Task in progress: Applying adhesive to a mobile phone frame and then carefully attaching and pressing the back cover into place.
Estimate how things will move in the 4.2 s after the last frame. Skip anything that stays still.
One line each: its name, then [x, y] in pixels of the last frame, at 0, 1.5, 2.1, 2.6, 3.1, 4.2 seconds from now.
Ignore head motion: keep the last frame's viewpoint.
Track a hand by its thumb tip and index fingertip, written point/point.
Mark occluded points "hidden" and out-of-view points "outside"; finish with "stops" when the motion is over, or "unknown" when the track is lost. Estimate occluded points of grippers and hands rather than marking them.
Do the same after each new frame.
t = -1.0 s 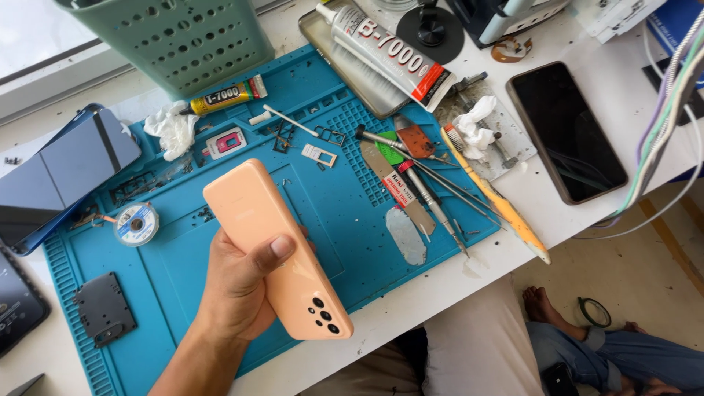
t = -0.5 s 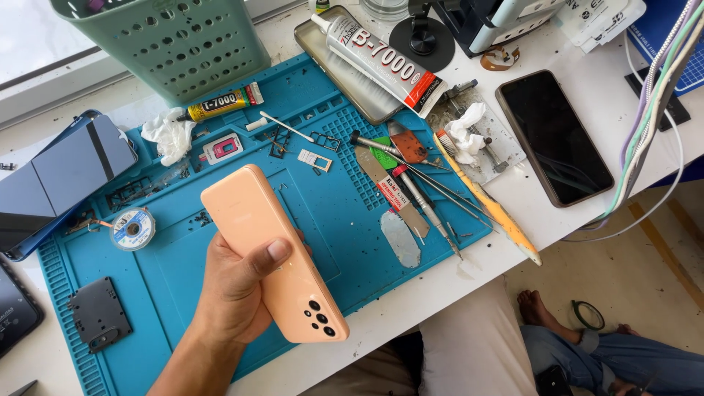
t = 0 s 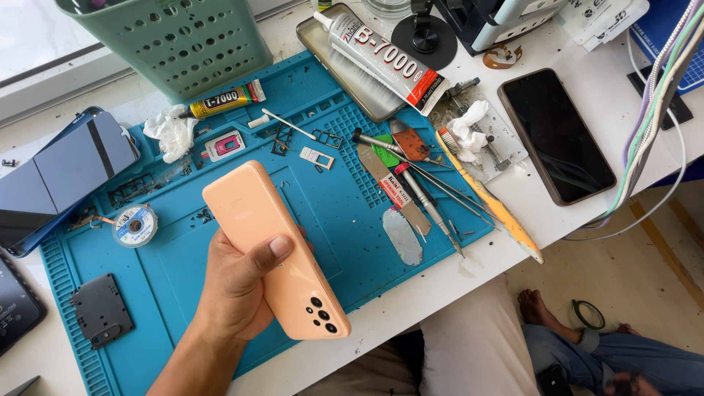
peach-colored smartphone: [276, 251] [291, 253] [294, 256] [296, 259] [300, 258] [306, 260]
left hand: [285, 238]/[281, 212] [311, 244]/[303, 214] [317, 245]/[309, 219] [317, 247]/[317, 220] [320, 246]/[319, 219] [321, 246]/[327, 219]

